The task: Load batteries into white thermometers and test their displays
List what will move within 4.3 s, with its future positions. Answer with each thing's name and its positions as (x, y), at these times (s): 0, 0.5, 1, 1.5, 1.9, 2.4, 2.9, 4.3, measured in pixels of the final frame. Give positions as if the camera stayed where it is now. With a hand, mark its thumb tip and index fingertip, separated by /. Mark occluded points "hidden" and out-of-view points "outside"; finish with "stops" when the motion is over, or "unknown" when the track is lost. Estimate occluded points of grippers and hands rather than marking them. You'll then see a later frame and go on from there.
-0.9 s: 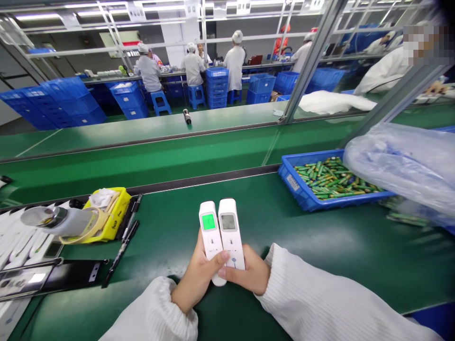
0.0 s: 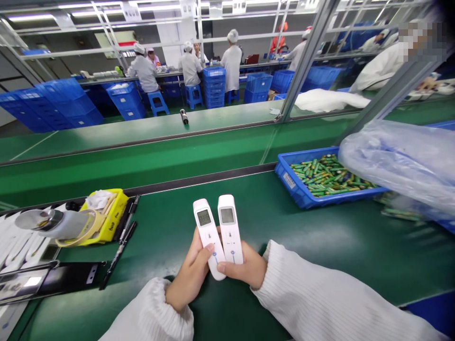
white thermometer: (209, 238) (209, 239) (209, 239) (211, 242) (210, 242) (210, 242) (211, 242) (200, 235)
white thermometer: (230, 235) (230, 237) (230, 238) (229, 239) (229, 240) (229, 240) (229, 240) (217, 230)
left hand: (212, 239)/(212, 219) (211, 241)/(216, 225) (211, 241)/(215, 221) (212, 243)/(215, 223) (226, 252)/(220, 227) (229, 256)/(219, 227) (228, 255)/(219, 228) (217, 241)/(205, 224)
right hand: (217, 268)/(206, 242) (215, 268)/(208, 258) (216, 270)/(208, 258) (215, 273)/(207, 258) (216, 273)/(204, 252) (216, 276)/(202, 252) (215, 277)/(202, 251) (220, 250)/(215, 238)

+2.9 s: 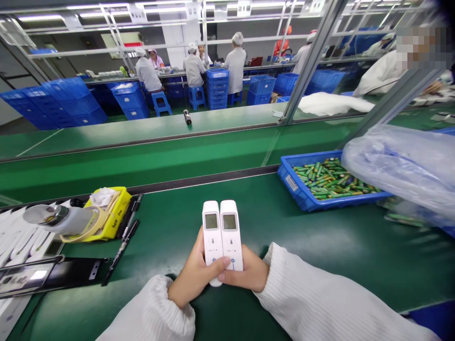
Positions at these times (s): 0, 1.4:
white thermometer: (213, 242) (202, 235)
white thermometer: (231, 241) (219, 230)
left hand: (230, 255)/(221, 228) (219, 241)/(207, 223)
right hand: (216, 276)/(204, 250) (222, 250)/(217, 238)

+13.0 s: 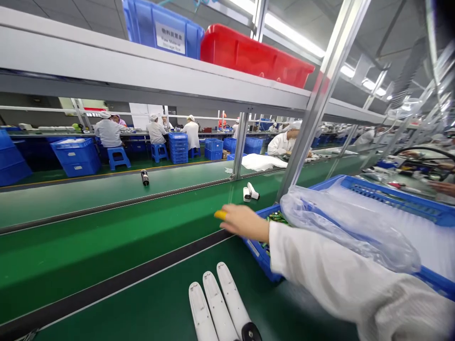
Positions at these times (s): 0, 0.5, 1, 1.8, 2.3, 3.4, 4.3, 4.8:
white thermometer: hidden hidden (196, 215) outside outside outside outside outside
white thermometer: (203, 315) (203, 315) (203, 315) (203, 315) (203, 315) outside outside outside
white thermometer: (220, 309) (220, 309) (220, 309) (220, 309) (220, 309) outside outside outside
white thermometer: (236, 303) (236, 303) (236, 303) (236, 303) (230, 302) outside outside outside

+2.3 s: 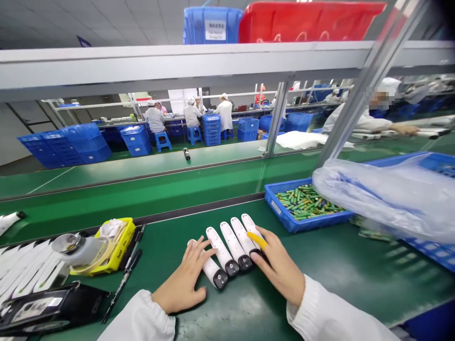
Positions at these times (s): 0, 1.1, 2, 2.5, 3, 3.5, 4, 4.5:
white thermometer: (208, 265) (249, 314) (252, 262) stops
white thermometer: (222, 251) (240, 291) (241, 267) stops
white thermometer: (235, 245) (235, 266) (227, 270) stops
white thermometer: (245, 240) (231, 252) (213, 272) stops
white thermometer: (254, 232) (225, 240) (200, 272) stops
bunch of green batteries: hidden hidden hidden hidden (303, 190) (273, 254) (278, 280) (268, 280)
left hand: (204, 282)/(217, 250) (231, 275)/(235, 242) unknown
right hand: (253, 252)/(247, 235) (257, 309)/(249, 293) (303, 199)/(299, 193) (299, 200)/(301, 198) (294, 192)/(294, 189) (261, 256)/(268, 257) (268, 280)/(264, 277) (264, 280)/(262, 281)

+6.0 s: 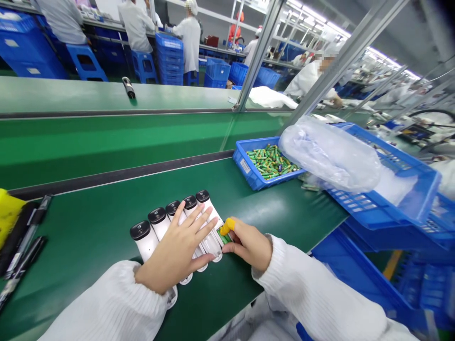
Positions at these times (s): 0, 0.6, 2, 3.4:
bunch of green batteries: hidden hidden (258, 201) (221, 250)
left hand: (214, 252)/(220, 221) (214, 253)/(219, 221) (212, 265)/(209, 222) (211, 262)/(210, 223)
right hand: (220, 247)/(226, 239) (219, 251)/(218, 231) (247, 192)/(249, 189) (217, 248)/(209, 242)

